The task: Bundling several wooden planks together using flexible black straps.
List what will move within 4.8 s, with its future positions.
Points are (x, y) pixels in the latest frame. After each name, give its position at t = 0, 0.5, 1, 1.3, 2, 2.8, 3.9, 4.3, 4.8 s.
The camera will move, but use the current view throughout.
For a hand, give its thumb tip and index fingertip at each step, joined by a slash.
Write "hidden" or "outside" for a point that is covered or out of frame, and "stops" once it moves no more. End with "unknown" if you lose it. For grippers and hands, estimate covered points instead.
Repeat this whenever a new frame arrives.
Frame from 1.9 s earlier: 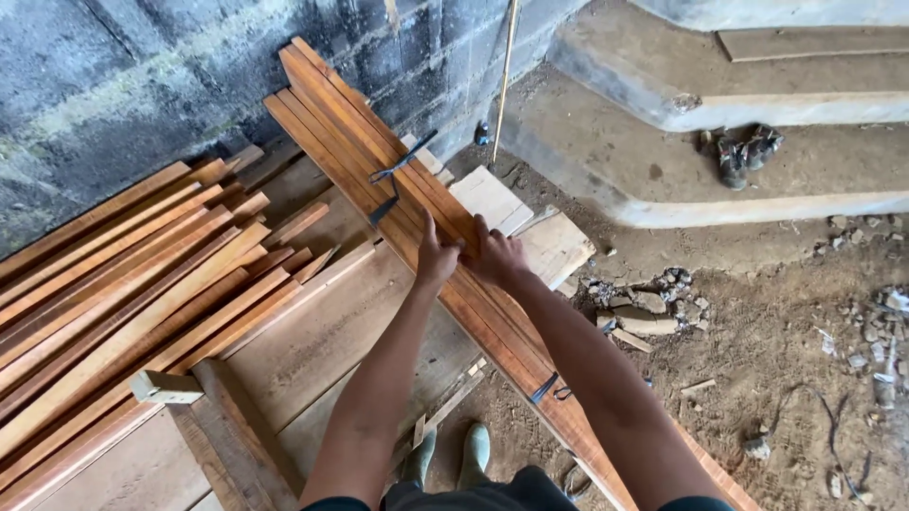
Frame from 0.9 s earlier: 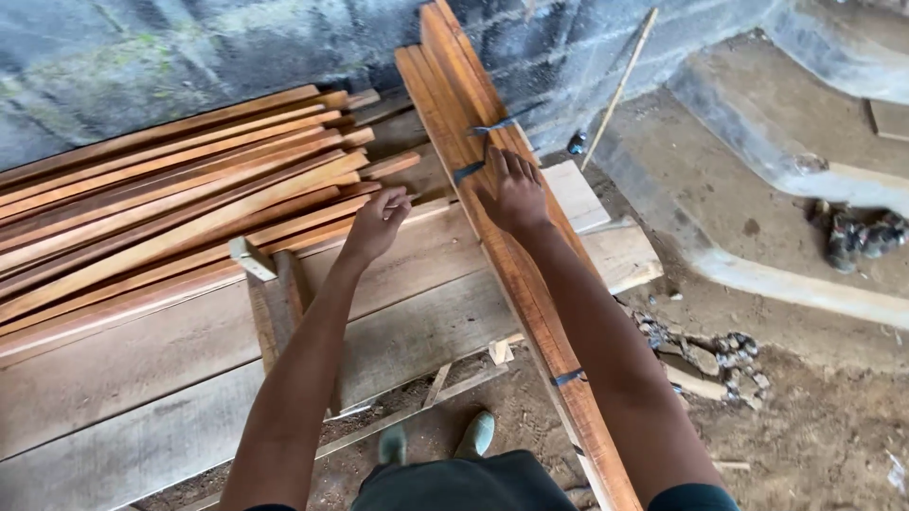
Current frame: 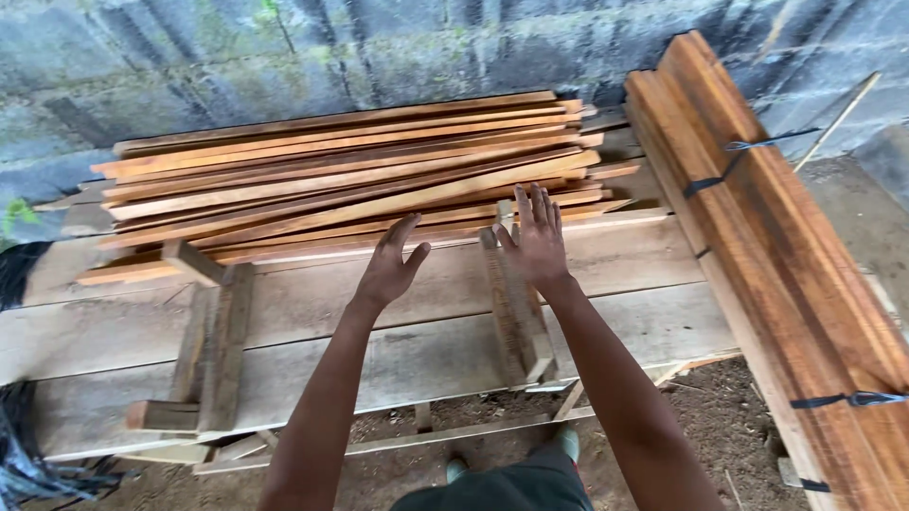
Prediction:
left hand: (427, 247)/(422, 217) (347, 259)/(339, 232) (321, 238)/(313, 215) (304, 236)/(301, 216) (265, 226)/(267, 217) (248, 168)/(252, 152) (234, 146)/(225, 156) (247, 122)/(240, 112) (260, 127)/(244, 128)
right hand: (494, 226)/(518, 185) (423, 228)/(440, 185) (403, 213)/(419, 181) (398, 212)/(414, 183) (393, 217)/(404, 196) (392, 154)/(396, 134) (388, 104)/(409, 118) (383, 95)/(400, 90) (387, 107)/(398, 104)

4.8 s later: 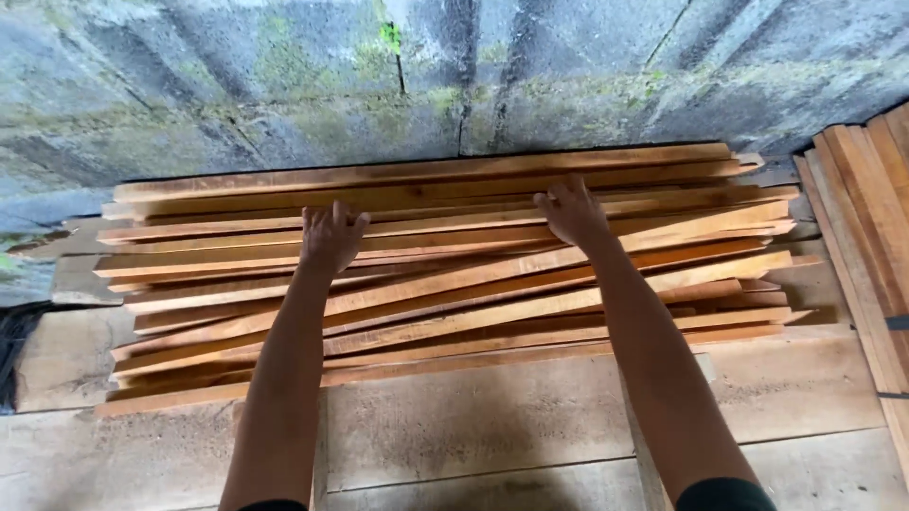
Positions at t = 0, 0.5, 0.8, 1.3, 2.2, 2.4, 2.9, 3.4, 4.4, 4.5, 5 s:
left hand: (368, 219)/(346, 218) (350, 210)/(336, 212) (363, 206)/(348, 181) (370, 196)/(342, 185) (385, 201)/(359, 206) (387, 208)/(358, 203) (393, 242)/(363, 227) (384, 301)/(367, 274) (374, 325)/(352, 289) (378, 327)/(353, 292) (380, 333)/(355, 297)
right hand: (538, 211)/(546, 203) (554, 193)/(566, 197) (527, 193)/(544, 165) (528, 179)/(546, 174) (507, 179)/(534, 184) (503, 181)/(536, 190) (514, 216)/(541, 204) (522, 289)/(549, 257) (530, 317)/(553, 277) (531, 322)/(552, 280) (531, 332)/(557, 286)

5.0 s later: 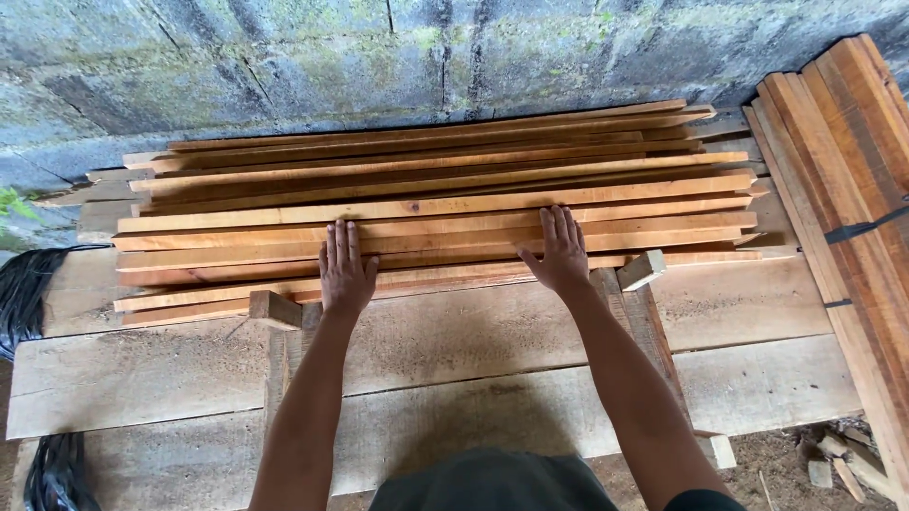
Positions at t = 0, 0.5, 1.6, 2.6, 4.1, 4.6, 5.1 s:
reddish-brown wooden plank: (435, 240) (438, 252) (458, 258) (484, 368) (469, 357) (469, 346) (476, 338)
left hand: (376, 259)/(351, 223) (386, 292)/(369, 273) (358, 263)/(339, 253) (390, 386)/(373, 365) (413, 357)/(400, 358) (406, 341)/(396, 345) (426, 333)/(408, 319)
right hand: (519, 254)/(543, 208) (531, 282)/(540, 258) (611, 233)/(623, 219) (584, 354)/(590, 340) (536, 340)/(556, 337) (533, 326)/(553, 330) (530, 321)/(546, 313)

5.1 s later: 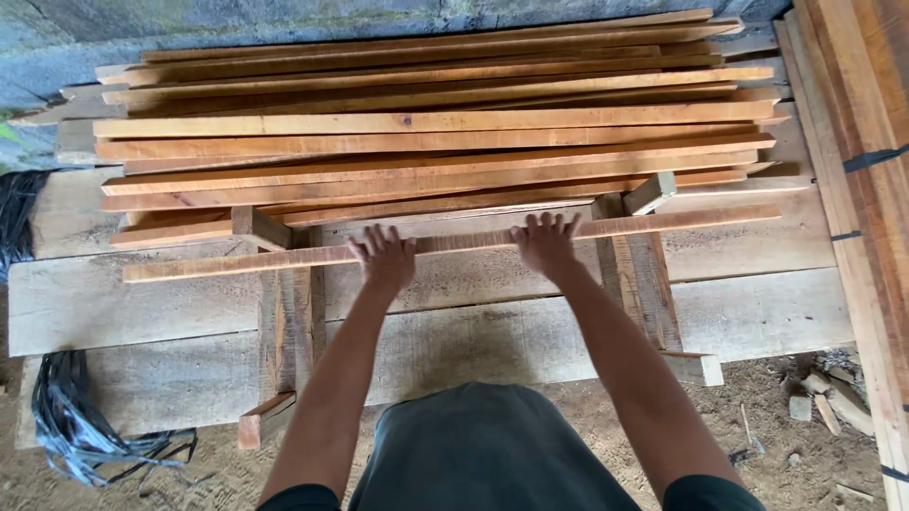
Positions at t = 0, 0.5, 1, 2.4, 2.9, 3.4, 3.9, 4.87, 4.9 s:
reddish-brown wooden plank: (457, 243) (448, 243) (445, 246) (437, 239) (446, 240) stops
orange plank with dark patch: (440, 163) (440, 163) (440, 163) (440, 163) (440, 163) (440, 163) (440, 163) (461, 152) (455, 145)
left hand: (407, 240)/(390, 229) (438, 238)/(426, 230) (443, 241)/(427, 235) (361, 229)/(359, 225) (349, 231)/(345, 217) (345, 223)/(347, 216) (329, 212)/(330, 204) (320, 180)/(309, 182) (317, 173)/(305, 178)
right hand: (513, 227)/(530, 222) (486, 242)/(489, 234) (538, 236)/(554, 222) (538, 221)/(553, 215) (538, 221)/(552, 216) (543, 212)/(553, 217) (529, 190)/(537, 180) (540, 139)/(547, 135) (543, 134)/(551, 127)

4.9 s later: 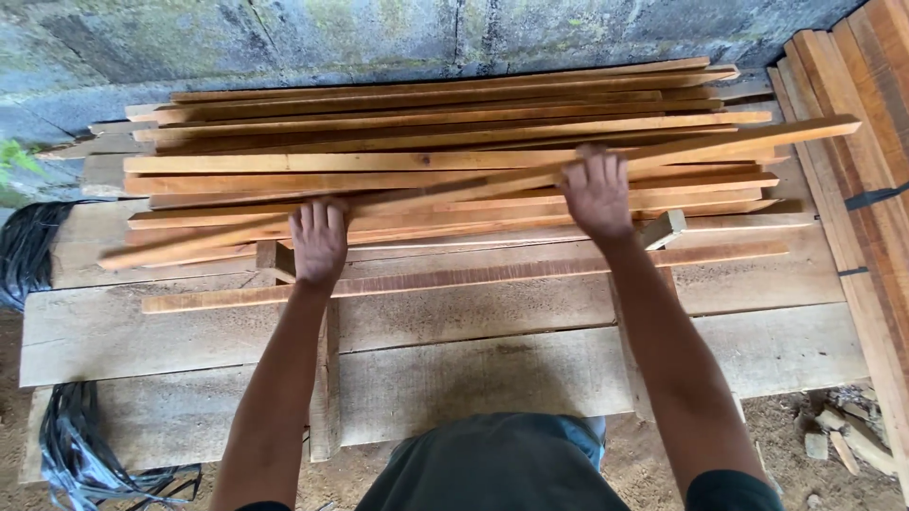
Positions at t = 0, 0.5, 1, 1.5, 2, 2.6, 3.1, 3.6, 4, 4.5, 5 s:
orange plank with dark patch: (480, 187) (471, 179) (454, 227) (457, 253) (458, 263) (463, 275) (462, 280) (468, 305) (462, 295) stops
left hand: (348, 213)/(336, 217) (322, 188)/(317, 174) (356, 252)/(326, 227) (342, 269)/(332, 246) (362, 282)/(346, 261) (371, 296)/(357, 276) (377, 301)/(359, 281) (377, 326)/(361, 306) (376, 315)/(357, 286) (416, 314)/(408, 267) (375, 307)/(387, 287)
right hand: (564, 178)/(572, 172) (599, 177)/(604, 142) (606, 226)/(612, 196) (591, 254)/(595, 230) (557, 267)/(567, 243) (547, 278)/(556, 255) (542, 287)/(554, 259) (547, 306)/(554, 283) (545, 298)/(559, 277) (512, 302)/(507, 255) (531, 289)/(521, 269)

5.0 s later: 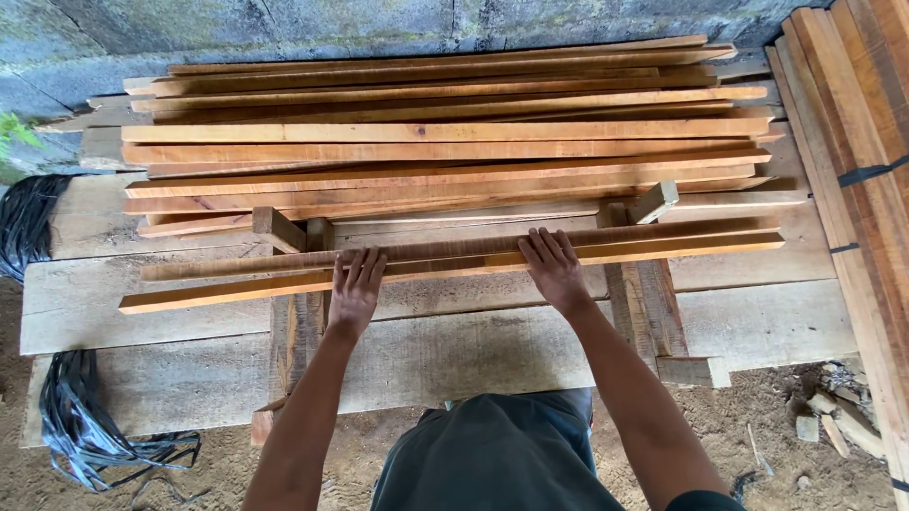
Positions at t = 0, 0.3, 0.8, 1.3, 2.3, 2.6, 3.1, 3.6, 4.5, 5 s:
orange plank with dark patch: (457, 267) (449, 254) (465, 193) (432, 198) stops
pale plank with a knot: (445, 132) (445, 132) (445, 132) (445, 132) (445, 132) (442, 131) (438, 151) (442, 154) (443, 238) (448, 245)
left hand: (374, 275)/(386, 255) (398, 271)/(375, 246) (382, 208)/(370, 186) (375, 188)/(368, 176) (366, 166)/(357, 152) (362, 147)/(350, 113) (351, 156)/(338, 140) (360, 171)/(331, 144) (379, 255)/(364, 234) (438, 264)/(428, 237)
right hand: (529, 260)/(519, 239) (524, 260)/(534, 236) (518, 195)/(530, 172) (523, 179)/(533, 164) (544, 152)/(551, 136) (544, 148)/(552, 114) (545, 161)/(557, 141) (561, 153)/(567, 141) (535, 241)/(541, 217) (484, 257)/(493, 233)

